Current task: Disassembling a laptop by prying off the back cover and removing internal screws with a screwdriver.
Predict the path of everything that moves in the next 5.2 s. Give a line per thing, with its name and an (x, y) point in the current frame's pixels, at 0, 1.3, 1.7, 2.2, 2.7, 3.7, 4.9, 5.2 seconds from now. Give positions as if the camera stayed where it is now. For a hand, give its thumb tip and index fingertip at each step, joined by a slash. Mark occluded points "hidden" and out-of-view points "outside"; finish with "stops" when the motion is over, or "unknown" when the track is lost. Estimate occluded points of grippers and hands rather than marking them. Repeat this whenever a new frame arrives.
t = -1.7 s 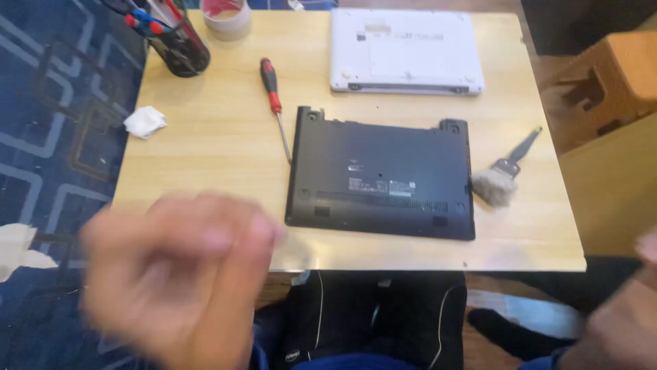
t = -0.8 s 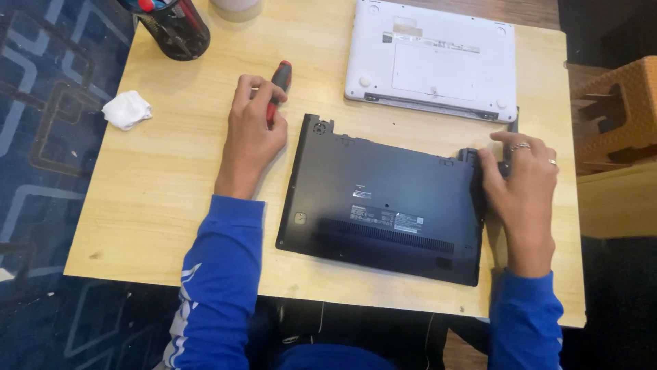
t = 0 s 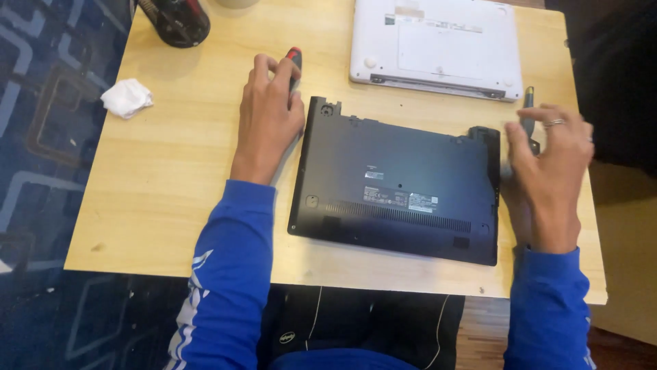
red and black screwdriver: (291, 90) (454, 110) (436, 93) (447, 105) stops
paintbrush with dark handle: (529, 142) (529, 142) (529, 142) (529, 142) (529, 142) (527, 144) (534, 146) (544, 142)
left hand: (292, 95)/(295, 79) (405, 140)/(397, 84) (395, 259)/(423, 179) (405, 249)/(419, 202) (395, 153)/(389, 142) (378, 132)/(363, 128) (418, 135)/(403, 123) (416, 129)/(401, 119)
right hand: (520, 121)/(525, 115) (509, 77)/(484, 91) (457, 101)/(466, 88) (530, 102)/(532, 89) (515, 130)/(523, 120) (508, 133)/(520, 125) (498, 142)/(509, 157) (494, 142)/(506, 167)

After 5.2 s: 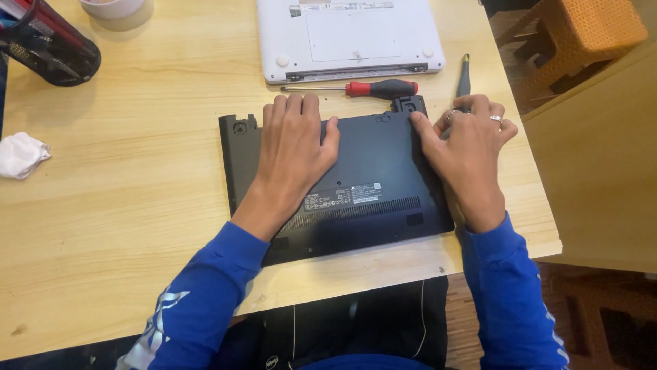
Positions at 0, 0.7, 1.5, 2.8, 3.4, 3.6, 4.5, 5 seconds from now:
black laptop back cover: (339, 183) (338, 181) (345, 174) (146, 213) (127, 202) (129, 193) (119, 199) (119, 199)
paintbrush with dark handle: (461, 109) (451, 121) (472, 125) (461, 126) stops
left hand: (333, 122)/(314, 114) (335, 107)/(312, 114) (384, 89)/(326, 112) (101, 253)/(113, 232) (39, 207)/(63, 184) (35, 207)/(67, 177) (233, 328)/(254, 293) unknown
right hand: (416, 118)/(435, 140) (423, 117)/(435, 128) (455, 115)/(462, 110) (461, 123)/(459, 117) (460, 125)/(459, 115) (459, 124)/(457, 116) stops

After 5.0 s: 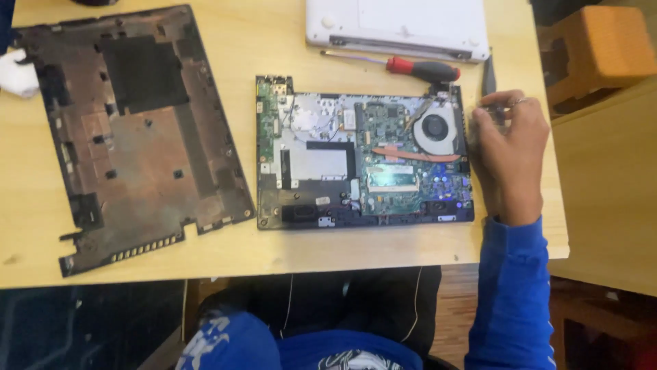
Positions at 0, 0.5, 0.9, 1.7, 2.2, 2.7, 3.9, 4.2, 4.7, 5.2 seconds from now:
red and black screwdriver: (400, 66) (400, 66) (400, 66) (400, 66) (429, 51) (455, 67) (435, 3) (450, 7) (405, 26) (378, 46)
black laptop back cover: (139, 139) (139, 139) (139, 139) (139, 139) (139, 139) (139, 139) (104, 147) (93, 145) (95, 123) (95, 123)
black laptop body with motherboard: (364, 157) (364, 157) (364, 157) (366, 171) (372, 171) stops
right hand: (481, 111)/(483, 105) (475, 114)/(483, 103) (475, 114)/(483, 100) (477, 99)/(490, 80) (475, 65)/(499, 37) (533, 12)/(530, 4) outside outside outside outside

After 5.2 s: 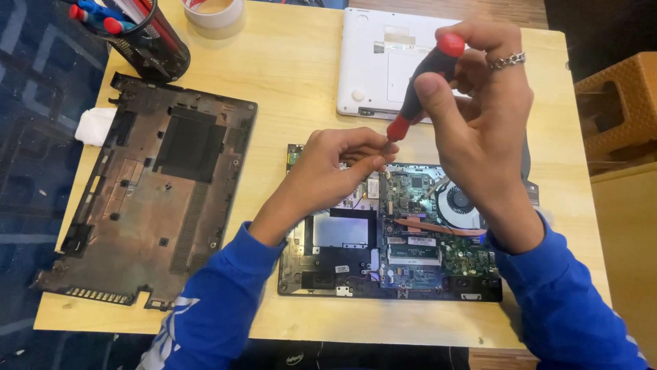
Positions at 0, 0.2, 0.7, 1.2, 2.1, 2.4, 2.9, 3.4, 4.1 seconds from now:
red and black screwdriver: (398, 128) (401, 128) (393, 146) (405, 139) (430, 158) (386, 147) (387, 140) (386, 134) (381, 137)
left hand: (386, 161)/(397, 147) (388, 160)/(398, 147) (383, 168)/(384, 169) (386, 171)/(371, 173) (389, 176)/(371, 179) (394, 164)/(379, 158) (386, 167)/(372, 164) (386, 166)/(379, 164) (381, 163)/(385, 157)
right hand: (423, 73)/(449, 43) (424, 73)/(451, 43) (407, 142)/(416, 89) (384, 154)/(386, 98) (427, 183)/(441, 180) (373, 109)/(385, 108) (401, 141)/(398, 88) (383, 140)/(385, 105) (382, 138)/(374, 108)

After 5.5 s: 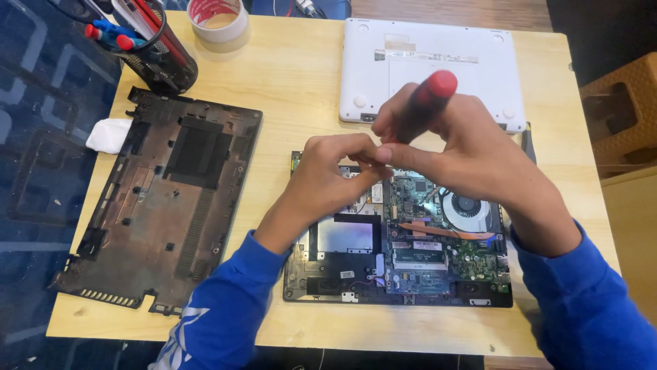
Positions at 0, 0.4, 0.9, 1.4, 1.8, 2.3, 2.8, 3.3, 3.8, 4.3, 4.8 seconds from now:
red and black screwdriver: (395, 139) (419, 114) (432, 98) (558, 140) (540, 160) (542, 157) (555, 154) (558, 158) (611, 156) (598, 167) (580, 153)
small wireless card with wires: (376, 193) (376, 193) (376, 193) (376, 193) (376, 193) (376, 193) (376, 193) (376, 193) (376, 193) (378, 193) (338, 156)
left hand: (391, 167)/(383, 170) (360, 188)/(372, 164) (373, 164)/(368, 169) (291, 163)/(280, 179) (306, 184)/(298, 198) (267, 153)/(270, 155) (276, 166)/(280, 164) (266, 161)/(275, 161) (308, 172)/(312, 165) (352, 204)/(339, 207) (319, 169)/(311, 180)
right hand: (375, 156)/(378, 134) (402, 121)/(409, 106) (419, 92)/(424, 74) (548, 144)/(547, 159) (511, 154)/(523, 148) (509, 147)/(527, 132) (522, 140)/(542, 128) (524, 145)/(547, 128) (596, 120)/(617, 124) (596, 150)/(617, 147) (595, 149)/(625, 141)

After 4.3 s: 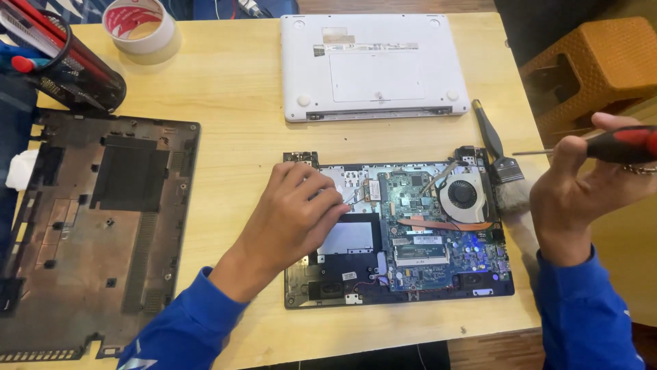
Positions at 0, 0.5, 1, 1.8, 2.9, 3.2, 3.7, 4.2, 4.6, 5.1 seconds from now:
red and black screwdriver: (585, 149) (572, 137) (558, 141) (434, 165) (426, 139) (431, 140) (412, 146) (385, 153) (396, 159) (403, 153)
black laptop body with motherboard: (395, 231) (395, 231) (395, 231) (387, 244) (388, 238) stops
small wireless card with wires: (373, 190) (328, 154) (334, 163) (343, 164) (350, 163) hidden hidden hidden hidden hidden
left hand: (346, 204)/(333, 208) (309, 169)/(300, 182) (332, 194)/(321, 178) (353, 228)/(336, 176) (356, 159)/(358, 163) (361, 160)/(361, 164) (391, 176)/(401, 162) (395, 176)/(390, 153) (392, 177)/(376, 174) (391, 175)/(394, 169)
right hand: (581, 133)/(602, 129) (588, 132)/(613, 122) (615, 124)/(582, 106) (450, 130)/(431, 137) (444, 121)/(438, 111) (451, 125)/(444, 112) (403, 149)/(412, 113) (387, 172)/(382, 131) (390, 170)/(388, 150) (392, 167)/(385, 148)

